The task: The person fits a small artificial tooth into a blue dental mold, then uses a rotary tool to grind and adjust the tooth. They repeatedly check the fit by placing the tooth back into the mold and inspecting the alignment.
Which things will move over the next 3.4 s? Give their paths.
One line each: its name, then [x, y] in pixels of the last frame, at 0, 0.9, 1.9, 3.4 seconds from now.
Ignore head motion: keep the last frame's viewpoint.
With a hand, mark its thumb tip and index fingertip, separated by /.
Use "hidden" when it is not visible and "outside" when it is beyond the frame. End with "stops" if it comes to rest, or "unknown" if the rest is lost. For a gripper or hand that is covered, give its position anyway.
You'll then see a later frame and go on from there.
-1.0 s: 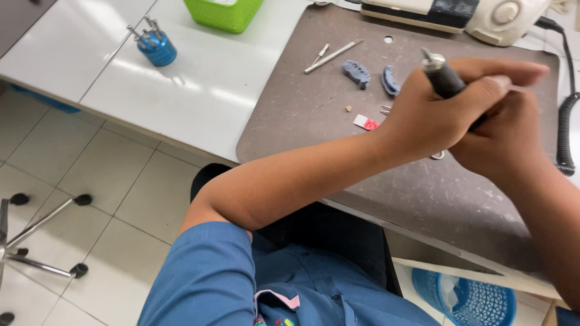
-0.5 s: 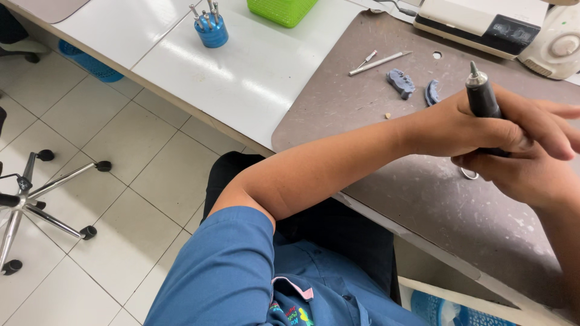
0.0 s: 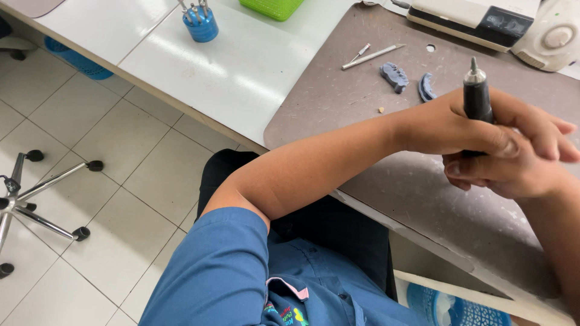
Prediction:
black rotary tool handpiece: [478, 109] [494, 105] [480, 85] [469, 107]
left hand: [510, 146]/[541, 149] [499, 108]/[531, 107] [487, 89]/[504, 92] [337, 115]/[357, 103]
right hand: [451, 156]/[452, 157] [484, 137]/[477, 143] [460, 116]/[469, 131] [448, 99]/[471, 95]

